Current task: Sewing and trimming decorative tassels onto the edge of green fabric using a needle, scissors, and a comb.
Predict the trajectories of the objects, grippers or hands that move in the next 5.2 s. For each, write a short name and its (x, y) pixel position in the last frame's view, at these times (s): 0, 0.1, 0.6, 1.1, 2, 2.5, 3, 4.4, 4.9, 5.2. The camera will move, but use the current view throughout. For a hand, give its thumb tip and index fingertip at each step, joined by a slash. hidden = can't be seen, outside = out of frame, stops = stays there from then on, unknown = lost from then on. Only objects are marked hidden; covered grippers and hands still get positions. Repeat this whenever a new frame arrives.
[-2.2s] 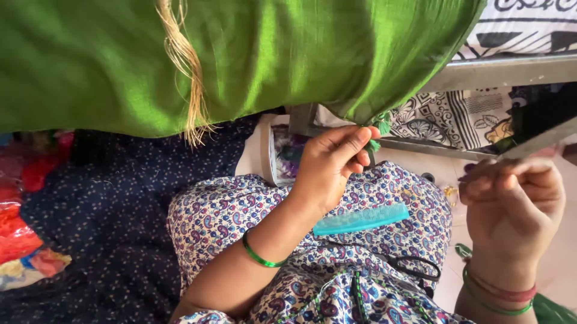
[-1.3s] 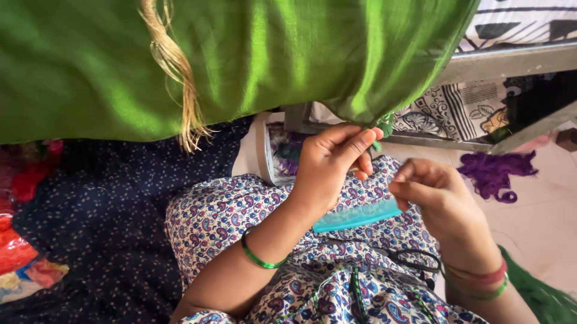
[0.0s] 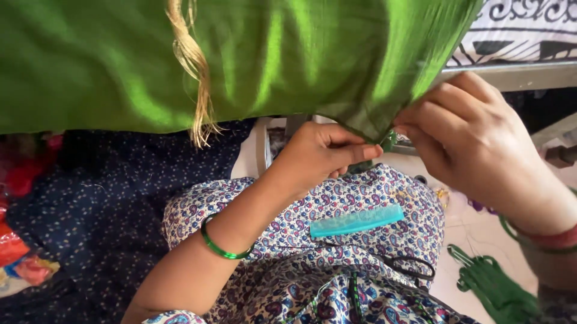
green thread bundle: (362, 164) (348, 168) (319, 141) (340, 167) (339, 164) (339, 163) hidden hidden (368, 157) (364, 155)
green silk fabric: (248, 61) (250, 58) (241, 44) (243, 46) (245, 46) (246, 53) (247, 55) (272, 45) (254, 49) (258, 51)
left hand: (373, 152)/(374, 153) (370, 151)/(364, 148) (341, 124)/(341, 115) (357, 140)/(361, 138) (354, 139)/(356, 130) (354, 140)/(357, 138) (353, 141)/(355, 139) (364, 145)/(367, 137) (366, 149)/(359, 140) (363, 148)/(353, 139)
right hand: (405, 132)/(405, 119) (399, 127)/(395, 121) (352, 105)/(347, 99) (357, 154)/(356, 125) (363, 124)/(355, 112) unknown

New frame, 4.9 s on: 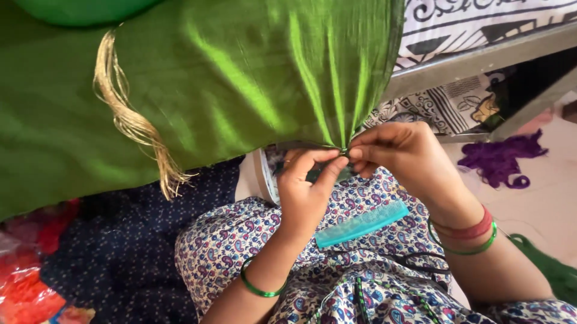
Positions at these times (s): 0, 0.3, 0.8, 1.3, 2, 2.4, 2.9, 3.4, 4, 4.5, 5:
green thread bundle: (341, 171) (333, 172) (333, 172) (328, 179) (342, 184) (348, 177) (356, 167) (355, 161) (347, 169) (340, 177) (340, 177)
green silk fabric: (212, 90) (216, 90) (217, 89) (211, 92) (217, 86) (202, 94) (216, 95) (216, 94) (223, 93) (220, 92) (211, 91)
thin gold thread strand: (344, 151) (345, 149) (334, 151) (337, 158) hidden hidden hidden (356, 147) (350, 153) (346, 158) (335, 154)
left hand: (342, 160)/(334, 153) (336, 162)/(326, 154) (320, 156)/(314, 151) (347, 174)/(340, 171) (340, 162)/(339, 159) (333, 168)/(331, 164) (351, 178)/(349, 172) (342, 166)/(378, 142) (360, 157)/(364, 141) (323, 171)/(335, 150) (322, 151)/(318, 154)
right hand: (358, 152)/(352, 147) (355, 153)/(351, 150) (354, 156)/(353, 151) (349, 155)/(353, 147) (353, 161)/(345, 148) (348, 160)/(341, 153) (360, 145)/(360, 142) (366, 170)/(366, 163) (359, 170)/(362, 163) (364, 160)/(363, 152) (365, 160)/(347, 152)

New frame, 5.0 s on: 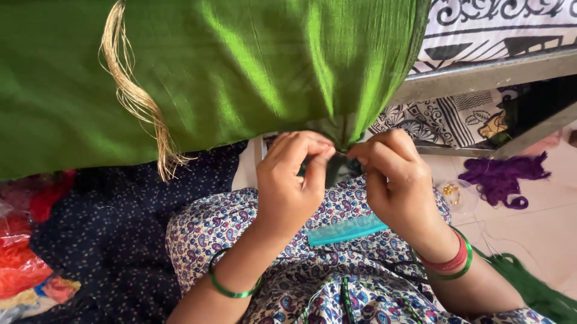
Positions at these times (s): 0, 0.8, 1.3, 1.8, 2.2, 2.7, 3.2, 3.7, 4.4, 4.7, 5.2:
black-handled scissors: (387, 265) (387, 265) (387, 265) (387, 265) (387, 265) (387, 265) (387, 265) (387, 265) (387, 265) (376, 267) (404, 251)
green thread bundle: (335, 169) (337, 177) (338, 180) (350, 180) (350, 180) (350, 180) (337, 157) (318, 148) (315, 140) (316, 156) (307, 140)
green silk fabric: (221, 74) (219, 76) (217, 79) (208, 77) (221, 74) (223, 75) (214, 76) (198, 68) (222, 64) (205, 78) (185, 97)
thin gold thread strand: (341, 152) (356, 155) (364, 157) (372, 159) (379, 160) (357, 157) (339, 136) (320, 114) (313, 112) (310, 111) (306, 110)
left hand: (329, 147)/(324, 150) (351, 164)/(349, 155) (337, 161)/(337, 157) (342, 165)/(337, 160) (356, 172)/(352, 166) (344, 154)/(336, 158) (340, 166)/(337, 163) (315, 119)/(311, 121) (312, 118)/(307, 118) (315, 125)/(310, 127) (299, 115)/(296, 118)
right hand: (371, 161)/(354, 151) (371, 162)/(366, 156) (352, 158)/(348, 153) (361, 154)/(358, 146) (392, 155)/(395, 147) (388, 163)/(389, 160) (358, 176)/(356, 173) outside (403, 286)/(409, 275) (411, 301)/(399, 275) (419, 292)/(419, 274)

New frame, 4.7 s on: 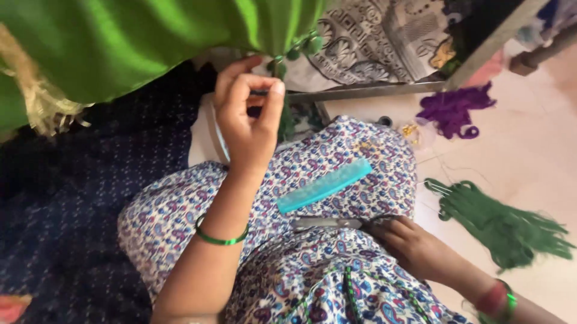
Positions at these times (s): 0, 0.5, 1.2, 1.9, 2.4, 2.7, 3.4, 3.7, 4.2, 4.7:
black-handled scissors: (359, 224) (385, 203) (374, 143) (392, 103) (356, 79) (341, 83) (344, 224) (352, 233) stops
green thread bundle: (285, 119) (273, 103) (277, 79) (288, 99) (284, 95) (287, 94) (251, 192) (246, 207) (269, 147) (320, 156)
green silk fabric: (135, 31) (113, 58) (115, 41) (100, 37) (102, 38) (99, 42) (81, 82) stops
left hand: (279, 84)/(274, 88) (259, 75)/(257, 78) (263, 88)/(264, 90) (289, 75)/(295, 71) (286, 80)/(295, 80) (287, 82)/(294, 82) (244, 207)/(255, 210) (232, 226)/(244, 227) (237, 157)/(237, 146) (314, 183)/(303, 152)
right hand: (393, 250)/(380, 229) (400, 240)/(397, 224) (392, 188)/(396, 176) (414, 155)/(435, 125) (393, 128)/(423, 95) (374, 132)/(409, 99) (384, 240)/(377, 225) (315, 180)/(305, 178) (310, 127)/(297, 118) (316, 161)/(313, 155)

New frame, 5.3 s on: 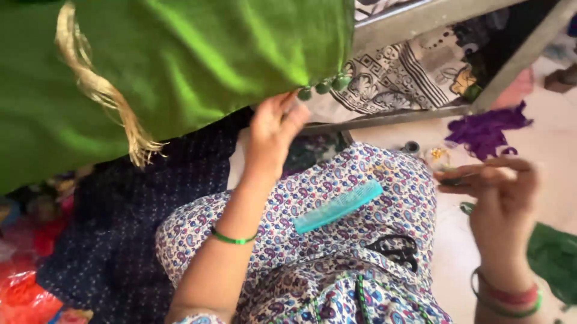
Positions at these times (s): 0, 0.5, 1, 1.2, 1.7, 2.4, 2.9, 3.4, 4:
green thread bundle: (451, 181) (373, 189) (367, 192) (366, 179) (423, 149) (353, 161) (312, 159) (313, 158) (307, 157)
sewing needle: hidden hidden hidden hidden hidden hidden (325, 130) (326, 127) (316, 120)
green silk fabric: (176, 63) (177, 68) (173, 81) (182, 74) (182, 74) (186, 70) (186, 79) (182, 81) (177, 78)
left hand: (308, 112)/(297, 98) (316, 92)/(327, 98) (335, 117)/(339, 120) (356, 176)/(358, 161) (317, 182)/(311, 181) (319, 101)/(334, 103) (311, 130)/(316, 121) (312, 131)/(317, 123) (306, 122)/(315, 129)
right hand: (488, 166)/(492, 162) (413, 182)/(415, 174) (391, 176)/(390, 169) (368, 179)/(367, 172) (493, 104)/(463, 117) (348, 148)/(345, 141) (329, 131)/(326, 131) (330, 128)/(326, 128) (319, 128)/(324, 117)

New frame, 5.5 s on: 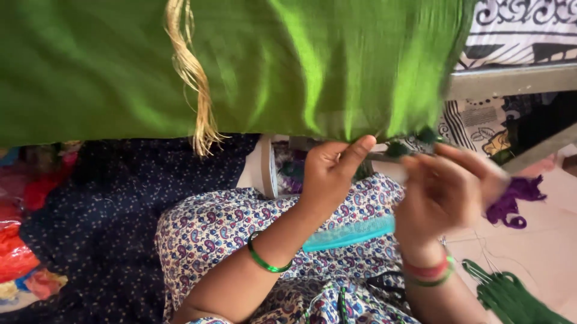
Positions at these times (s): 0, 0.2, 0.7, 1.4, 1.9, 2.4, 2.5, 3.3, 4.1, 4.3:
turquoise comb: (350, 235) (350, 235) (350, 235) (350, 235) (350, 235) (350, 235) (350, 235) (350, 235) (457, 156) (462, 176)
green thread bundle: (362, 169) (367, 166) (378, 159) (372, 164) (410, 113) (404, 185) (385, 190) (367, 164) (358, 163) (356, 163)
sewing needle: (380, 131) (400, 132) (408, 139) (417, 121) (507, 66) hidden hidden hidden hidden hidden
green silk fabric: (245, 67) (249, 75) (248, 77) (248, 77) (246, 76) (244, 77) (246, 77) (247, 97) (240, 85) (244, 77)
left hand: (369, 144)/(373, 155) (380, 143)/(381, 155) (377, 137)/(393, 153) (373, 126)/(391, 128) (368, 134)/(380, 131) (364, 156)/(364, 150) (366, 153)/(367, 148) (375, 139)/(379, 136) (364, 135)/(350, 153) (367, 140)/(370, 148)
right hand: (407, 151)/(422, 152) (393, 136)/(404, 130) (413, 129)/(431, 134) (419, 115)/(432, 116) (526, 64)/(513, 79) unknown

